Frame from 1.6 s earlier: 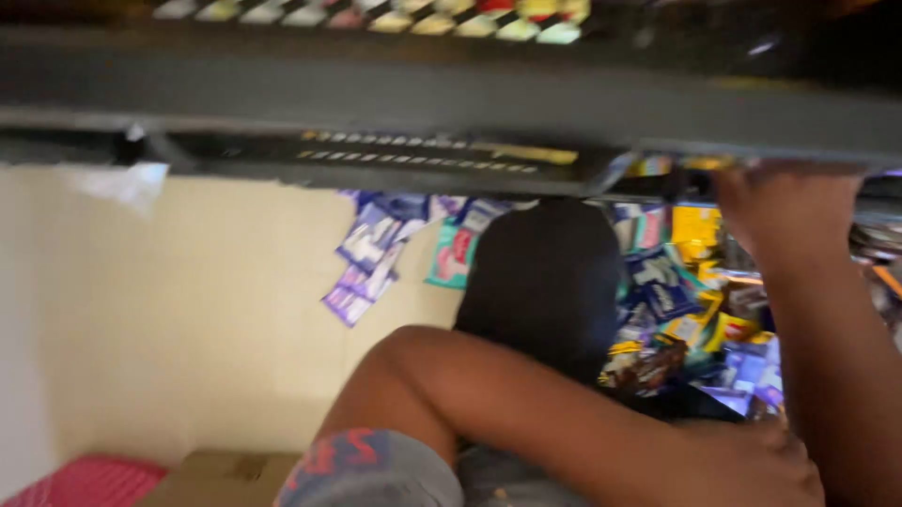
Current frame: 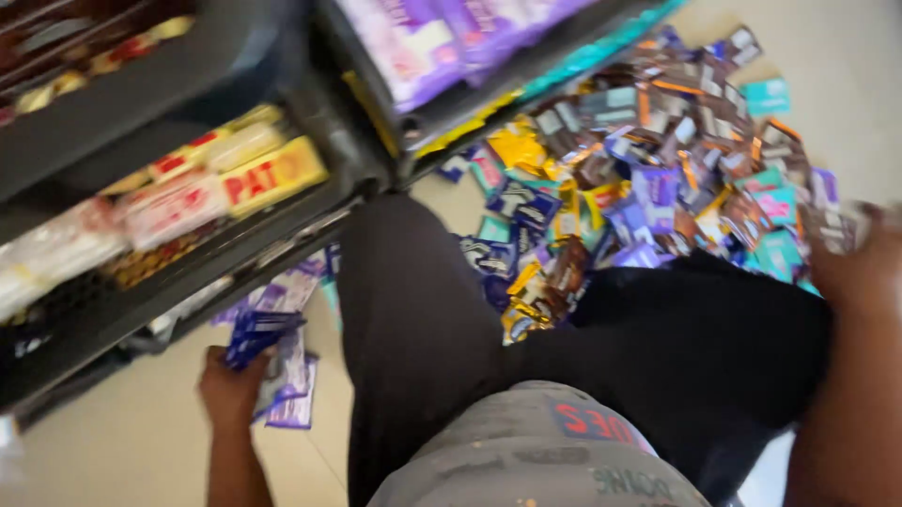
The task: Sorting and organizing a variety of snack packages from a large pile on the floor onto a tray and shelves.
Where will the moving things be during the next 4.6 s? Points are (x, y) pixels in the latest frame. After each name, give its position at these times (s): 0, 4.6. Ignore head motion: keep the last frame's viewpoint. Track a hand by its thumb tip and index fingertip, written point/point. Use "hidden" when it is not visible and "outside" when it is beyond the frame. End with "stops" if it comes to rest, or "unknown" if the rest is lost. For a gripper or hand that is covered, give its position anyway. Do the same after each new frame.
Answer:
left hand: (271, 354)/(236, 358) (343, 283)/(314, 289)

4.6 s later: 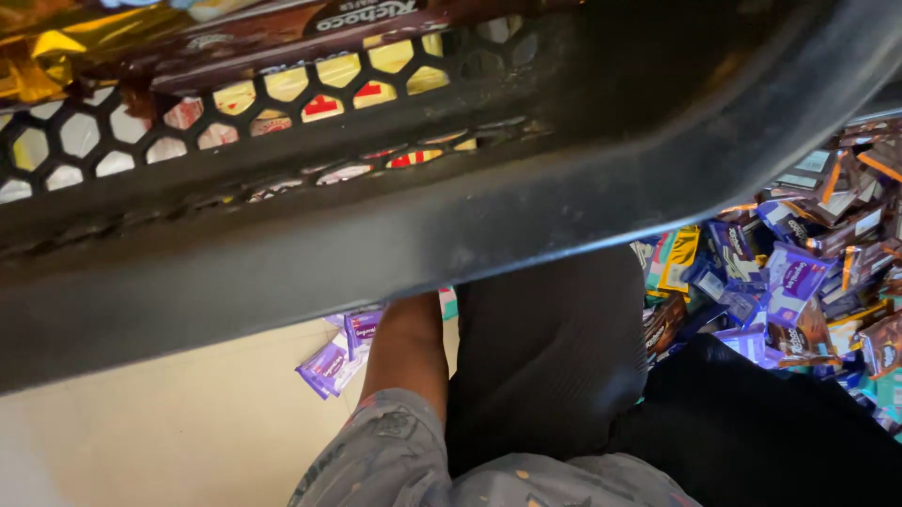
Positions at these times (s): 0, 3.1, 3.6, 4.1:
dark blue snack packet: hidden (424, 270) (419, 306) (384, 258)
left hand: (437, 244)/(407, 236) (413, 267)/(409, 233) (397, 321)/(402, 296) (387, 292)/(367, 263)

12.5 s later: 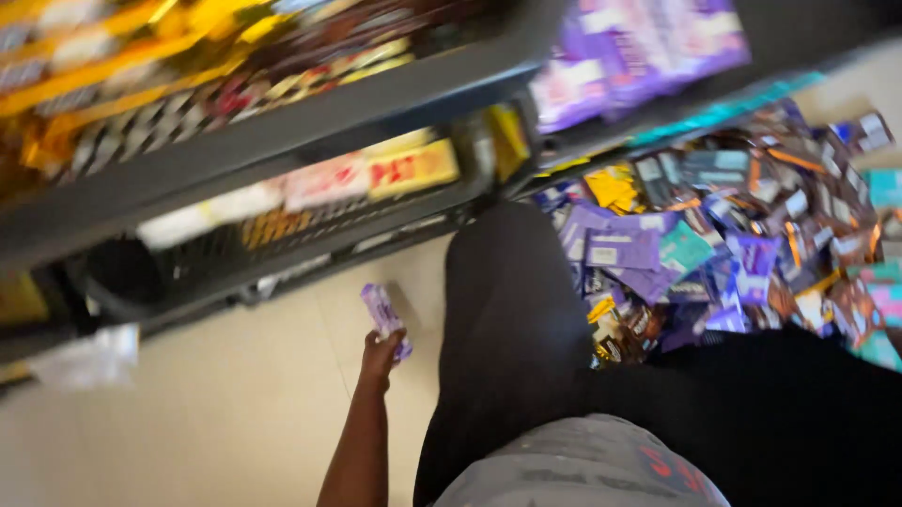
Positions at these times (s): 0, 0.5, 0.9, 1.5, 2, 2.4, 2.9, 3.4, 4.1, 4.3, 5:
purple wafer pack: (385, 320) (556, 262) (833, 270) outside outside outside outside outside stops
left hand: (403, 331)/(380, 331) (547, 326)/(526, 235) (804, 299)/(800, 267) (855, 159)/(837, 187) (716, 41)/(705, 15) (682, 36)/(656, 16) (654, 33)/(634, 23) (690, 26)/outside (751, 148)/(759, 96) (736, 140)/(736, 92) (687, 34)/(670, 17)

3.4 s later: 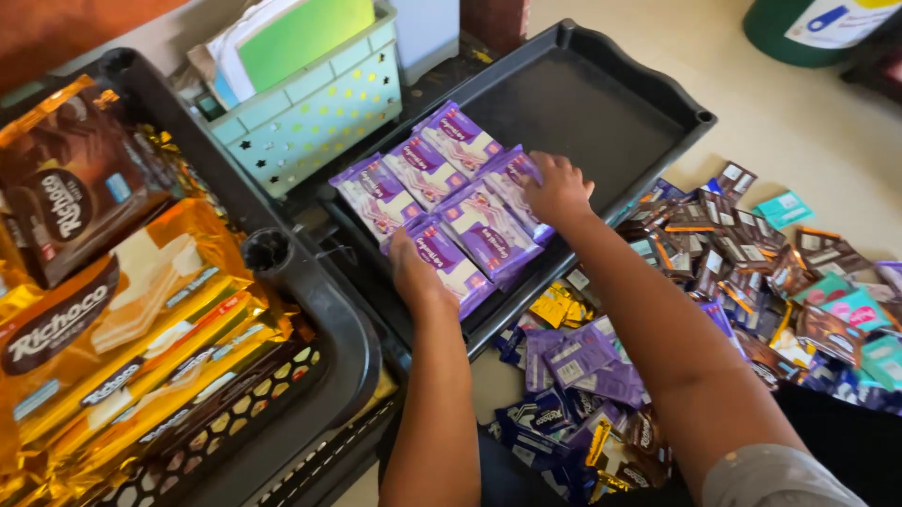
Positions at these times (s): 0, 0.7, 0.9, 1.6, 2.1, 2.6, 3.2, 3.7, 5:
purple wafer pack: hidden hidden hidden (583, 334) (571, 346) (581, 324) (396, 171) (397, 183) (398, 205)
purple wafer pack: hidden hidden hidden hidden hidden hidden (543, 348) (543, 348) (576, 361)
left hand: (408, 242)/(403, 225) (508, 263)/(493, 233) (500, 262)/(483, 236) (428, 230)/(419, 222) (413, 231)/(399, 228) (406, 234)/(399, 226) (419, 235)/(401, 221) (425, 234)/(406, 221) (489, 256)/(477, 242)
right hand: (523, 184)/(530, 155) (511, 196)/(508, 169) (511, 210)/(509, 180) (580, 349)/(550, 308) (586, 365)/(573, 327) (605, 316)/(583, 303) (408, 166)/(409, 143) (409, 180)/(413, 164) (581, 377)/(574, 349)

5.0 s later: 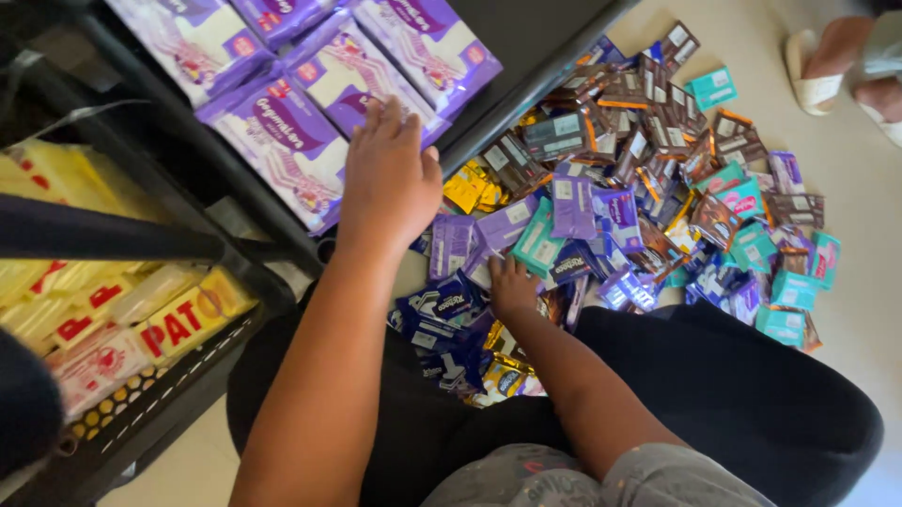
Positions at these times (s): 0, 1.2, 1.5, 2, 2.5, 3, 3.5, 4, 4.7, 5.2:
purple wafer pack: (493, 268) hidden hidden hidden hidden hidden hidden hidden hidden outside
purple wafer pack: (572, 206) (572, 206) (572, 206) (572, 206) (572, 206) (564, 189) (574, 188) (630, 111) (307, 116) (302, 128)
left hand: (430, 152)/(413, 119) (417, 130)/(399, 111) (411, 126)/(391, 108) (417, 130)/(395, 107) (417, 138)/(396, 109) (420, 135)/(397, 109) (423, 133)/(400, 107) (394, 100)/(384, 78) (232, 65)/(200, 46) (272, 78)/(263, 46)

